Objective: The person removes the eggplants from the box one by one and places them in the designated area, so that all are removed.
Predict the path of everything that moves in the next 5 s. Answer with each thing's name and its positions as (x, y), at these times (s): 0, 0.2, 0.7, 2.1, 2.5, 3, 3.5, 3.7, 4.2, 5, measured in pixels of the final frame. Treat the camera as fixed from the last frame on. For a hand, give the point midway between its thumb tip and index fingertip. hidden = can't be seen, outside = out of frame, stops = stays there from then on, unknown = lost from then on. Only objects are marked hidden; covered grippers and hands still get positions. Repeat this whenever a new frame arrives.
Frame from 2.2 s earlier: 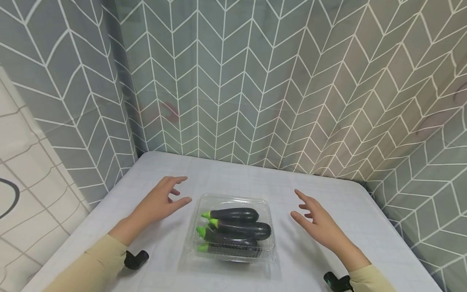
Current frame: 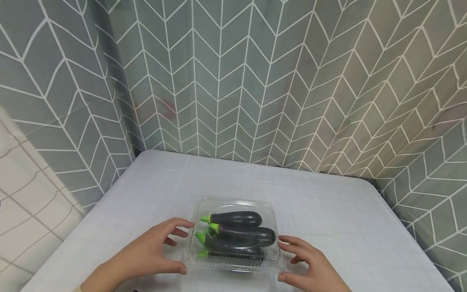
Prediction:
left hand: (188, 250) (184, 259) (181, 266) (183, 267) (182, 268) (183, 266) (186, 262) stops
right hand: (277, 262) (278, 264) (279, 273) stops

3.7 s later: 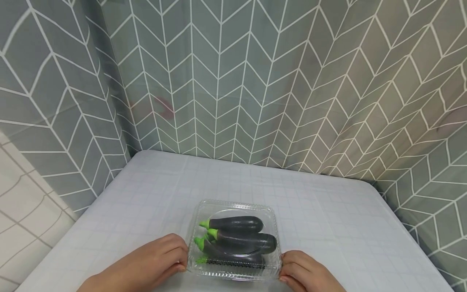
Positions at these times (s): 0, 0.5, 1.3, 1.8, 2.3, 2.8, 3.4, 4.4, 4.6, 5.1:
clear plastic box lid: (236, 238) (236, 238) (236, 237) (236, 223) (242, 208) (244, 190) (243, 182) (238, 181) (237, 185) (236, 191)
left hand: (184, 271) (184, 272) (182, 270) (179, 247) (188, 211) (191, 185) (196, 186) (202, 192) stops
right hand: (278, 282) (278, 282) (281, 283) (286, 265) (293, 233) (293, 202) (293, 184) (271, 194) (270, 195) (269, 198)

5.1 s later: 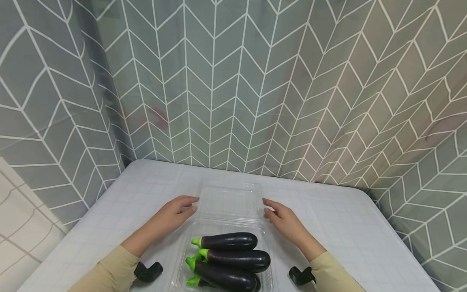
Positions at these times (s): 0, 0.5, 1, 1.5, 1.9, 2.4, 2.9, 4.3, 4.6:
dark purple eggplant with green stem: (228, 241) (228, 241) (228, 241) (228, 241) (228, 241) (228, 241) (228, 241) (231, 237) (238, 227)
left hand: (195, 205) (192, 206) (176, 224) (175, 246) (178, 253) stops
right hand: (263, 206) (262, 208) (262, 208) (262, 207) (262, 209) (264, 208) (261, 214) (235, 240) (244, 234)

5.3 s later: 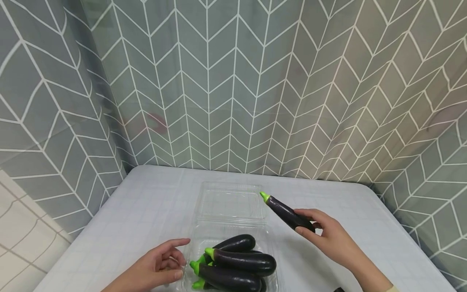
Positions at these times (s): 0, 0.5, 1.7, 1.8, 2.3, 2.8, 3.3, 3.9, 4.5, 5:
dark purple eggplant with green stem: (288, 214) (315, 215) (352, 216) (353, 216) (360, 219) (358, 222) stops
right hand: (294, 222) (320, 222) (360, 223) (361, 223) (369, 224) (367, 226) (366, 227) (365, 227) (365, 227) (371, 224)

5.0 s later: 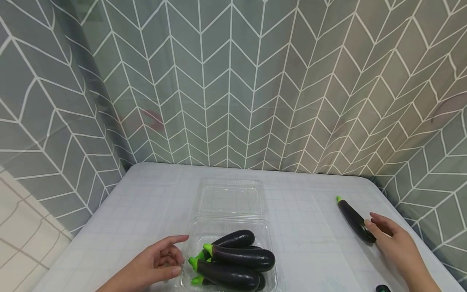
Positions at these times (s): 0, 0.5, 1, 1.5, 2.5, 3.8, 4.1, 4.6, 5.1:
dark purple eggplant with green stem: (242, 257) (242, 257) (242, 257) (242, 257) (240, 258) (286, 220) (298, 217) (315, 215) (320, 216)
right hand: (373, 219) (374, 215) (330, 215) (284, 231) (249, 268) (294, 230) (306, 225) (321, 222) (327, 224)

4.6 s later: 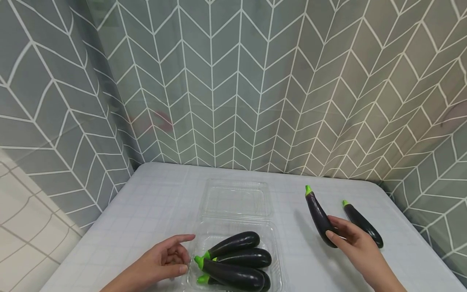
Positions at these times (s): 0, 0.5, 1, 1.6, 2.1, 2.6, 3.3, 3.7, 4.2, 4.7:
dark purple eggplant with green stem: (320, 217) (326, 219) (330, 222) stops
right hand: (327, 224) (333, 227) (338, 229) (339, 227) (337, 230) (339, 231) (340, 225) (319, 223) (279, 231) (244, 246)

